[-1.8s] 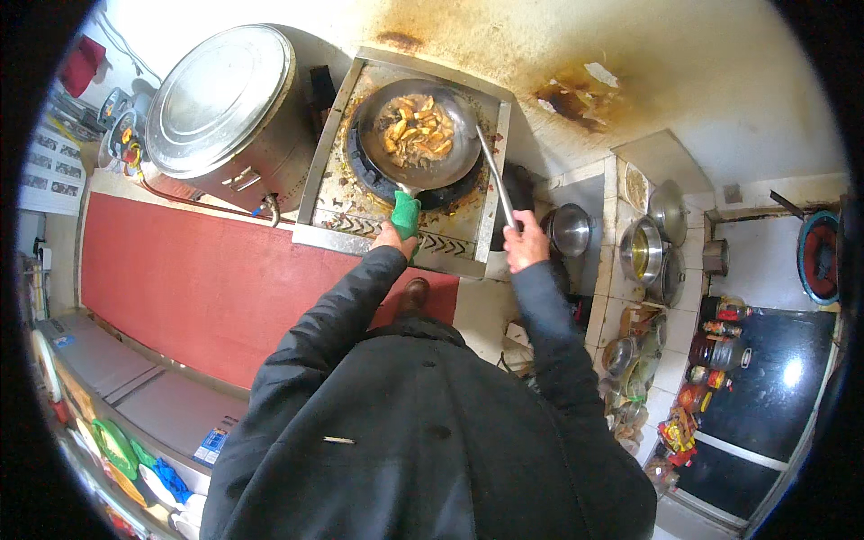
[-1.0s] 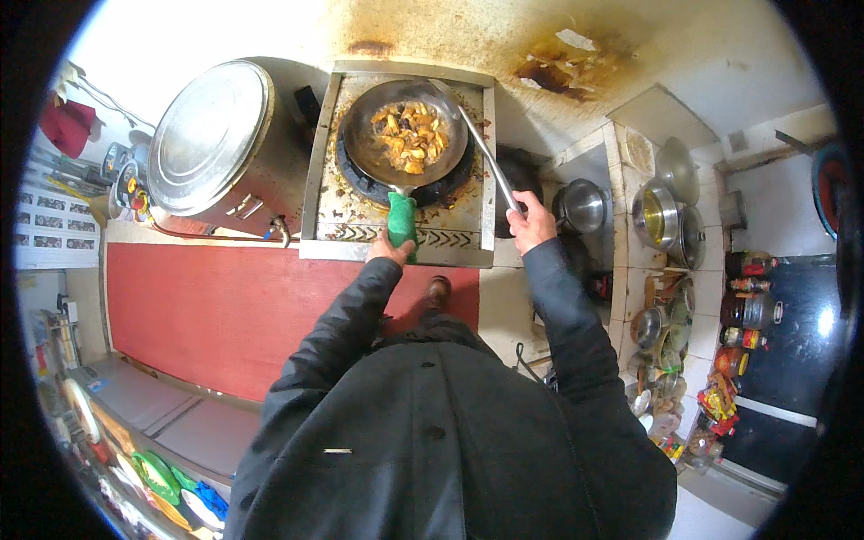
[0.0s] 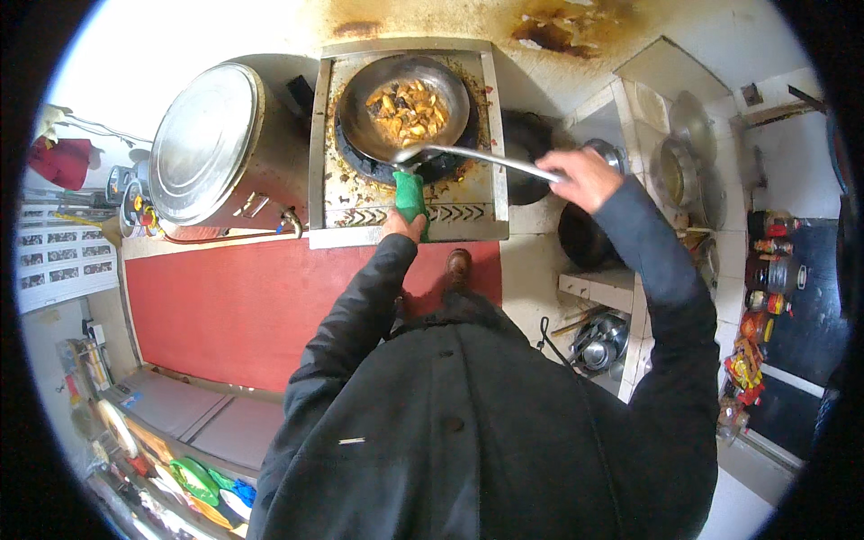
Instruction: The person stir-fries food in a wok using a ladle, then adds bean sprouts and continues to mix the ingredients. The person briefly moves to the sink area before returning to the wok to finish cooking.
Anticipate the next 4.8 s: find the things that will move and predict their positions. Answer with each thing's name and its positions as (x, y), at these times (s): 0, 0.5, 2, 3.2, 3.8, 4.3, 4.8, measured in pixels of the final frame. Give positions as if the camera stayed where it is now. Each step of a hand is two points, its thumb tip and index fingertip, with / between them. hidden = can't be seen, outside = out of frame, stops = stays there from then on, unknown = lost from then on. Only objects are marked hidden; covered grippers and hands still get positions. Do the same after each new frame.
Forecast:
long-handled steel ladle: (473, 155) (471, 127) (449, 145) (476, 137) (445, 154) (439, 152) (480, 169)
left hand: (421, 219)/(397, 217) (411, 220)/(387, 214) (337, 348)/(332, 352) (340, 351)/(333, 355) (357, 363)/(351, 368) stops
right hand: (548, 183)/(538, 168) (557, 195)/(550, 176) (496, 211)/(493, 201) (532, 221)/(527, 209) (502, 215)/(497, 202) (488, 216)/(486, 202) (534, 238)/(529, 228)

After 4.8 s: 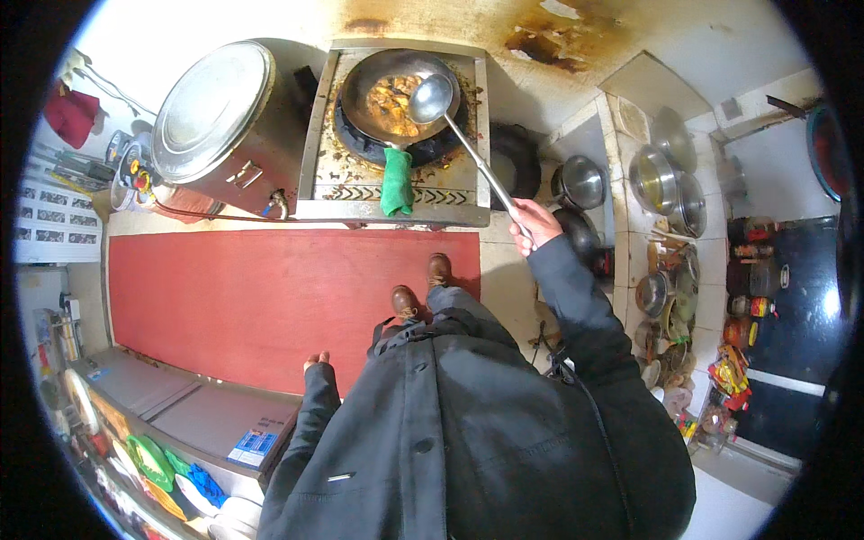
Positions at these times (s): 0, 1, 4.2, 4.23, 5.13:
long-handled steel ladle: (466, 143) (526, 163) (451, 79) (474, 51) (475, 88)
left hand: (324, 352)/(320, 355) (358, 345)/(349, 347) (334, 271)/(332, 274) (340, 276)/(338, 280) (367, 225)/(374, 224)
right hand: (514, 210)/(509, 203) (612, 223)/(613, 215) (772, 191)/(771, 175) (772, 191)/(771, 175) (521, 201)/(526, 216)

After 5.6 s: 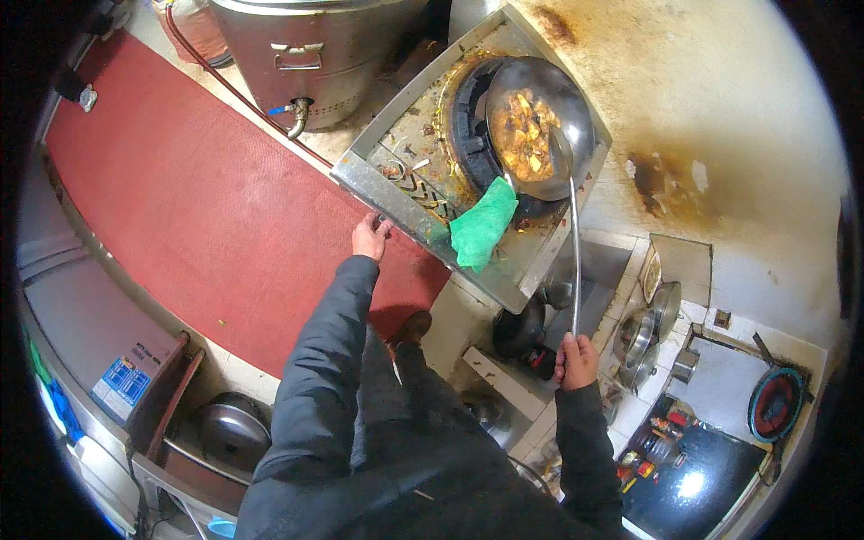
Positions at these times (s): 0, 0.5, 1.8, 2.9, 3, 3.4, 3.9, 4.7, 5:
long-handled steel ladle: (574, 216) (579, 209) (635, 204) (578, 223) (577, 211) (657, 300) (659, 452) (635, 472) (635, 465)
wok with green cloth-wrapped handle: (539, 128) (539, 128) (492, 111) (498, 116) (516, 117) (540, 136) stops
left hand: (387, 223)/(381, 219) (384, 223)/(376, 217) (405, 214)/(389, 192) (407, 210)/(392, 171) (436, 214)/(414, 177) (515, 252)/(501, 221) (626, 465)/(614, 467) (596, 494)/(586, 496) (592, 488)/(581, 494)
right hand: (569, 334)/(564, 346) (571, 333)/(573, 328) (628, 278)/(625, 264) (530, 302)/(547, 278) (519, 298)/(544, 270) (597, 351)/(586, 339) (560, 505)/(557, 499) (526, 493)/(524, 492) (523, 489)/(520, 489)

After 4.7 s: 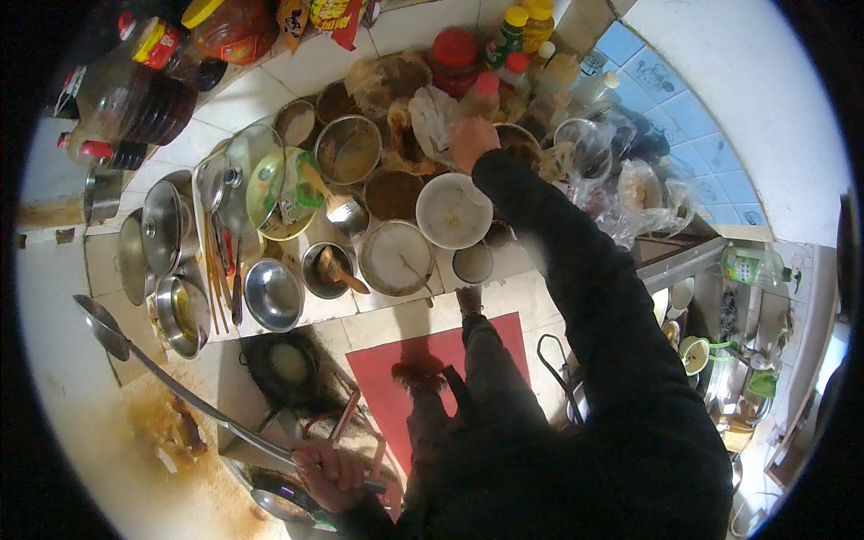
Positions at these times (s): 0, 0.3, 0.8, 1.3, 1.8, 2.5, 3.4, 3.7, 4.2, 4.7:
long-handled steel ladle: (182, 394) (186, 390) (202, 354) (311, 306) (373, 307) (329, 360) (267, 510) (257, 499) (300, 512) (293, 499)
small seasoning spoon: hidden hidden (465, 137) (484, 141) (375, 230) hidden hidden hidden hidden hidden
left hand: (290, 457)/(311, 456) (297, 456)/(321, 463) (322, 439)/(334, 449) (376, 413)/(389, 425) (421, 422)/(421, 427) (400, 438)/(412, 449) (323, 517)/(323, 520) (344, 497)/(349, 501) (344, 508)/(347, 512) (381, 532)/(383, 532)
right hand: (458, 141)/(459, 141) (456, 147)/(461, 146) (476, 137)/(474, 134) (511, 143)/(508, 139) (421, 235)/(410, 226) (474, 156)/(478, 147) (301, 508)/(310, 507) (272, 485)/(268, 478) (299, 501)/(308, 503) (298, 488)/(305, 484)

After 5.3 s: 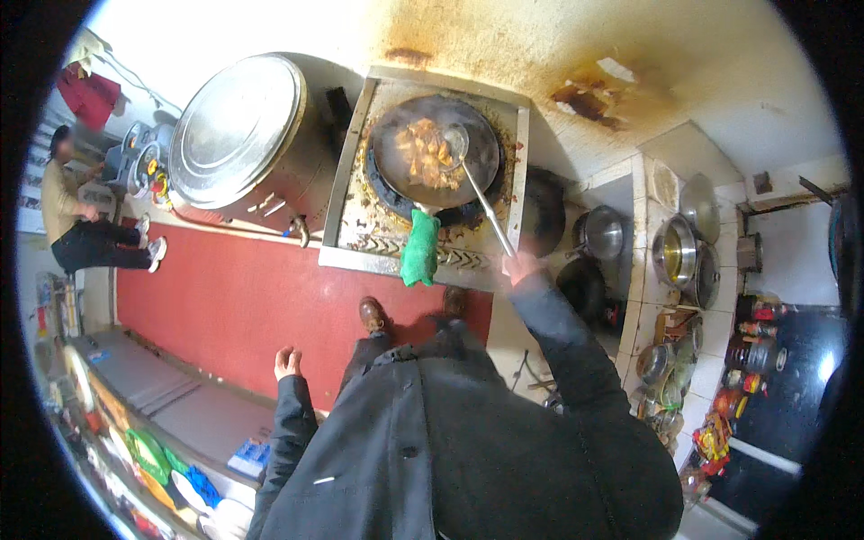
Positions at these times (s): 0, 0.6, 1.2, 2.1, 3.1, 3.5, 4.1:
long-handled steel ladle: (477, 189) (458, 206) (465, 208) (461, 172) (468, 194) (485, 193) (505, 156)
left hand: (292, 352)/(287, 347) (286, 350)/(285, 349) (274, 340)/(275, 342) (366, 292)/(364, 290) (422, 264)/(400, 251) (392, 289)/(380, 282) (329, 358)/(326, 357)
right hand: (503, 262)/(514, 265) (490, 262)/(488, 274) (492, 271)/(489, 287) (500, 229)/(506, 228) (503, 241)/(490, 247) (534, 259)/(530, 259) (529, 216)/(535, 219)

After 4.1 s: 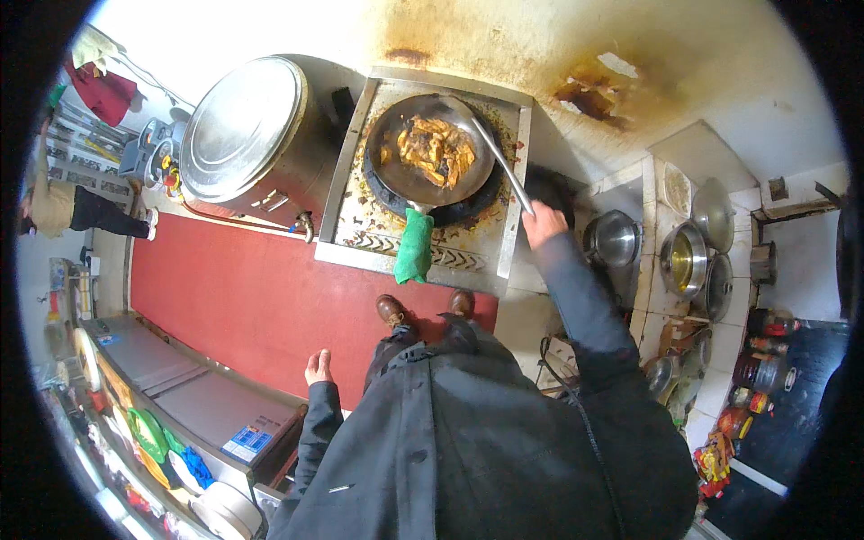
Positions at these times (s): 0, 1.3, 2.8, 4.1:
long-handled steel ladle: (495, 153) (485, 167) hidden hidden
handful of green leaves: hidden (120, 446) (117, 423) (117, 420)
left hand: (324, 350)/(322, 349) (300, 338)/(290, 334) (142, 426)/(131, 419) (139, 423)/(135, 420)
right hand: (520, 214)/(527, 217) (526, 230)/(528, 208) (204, 305)/(198, 286) (215, 306)/(214, 292)

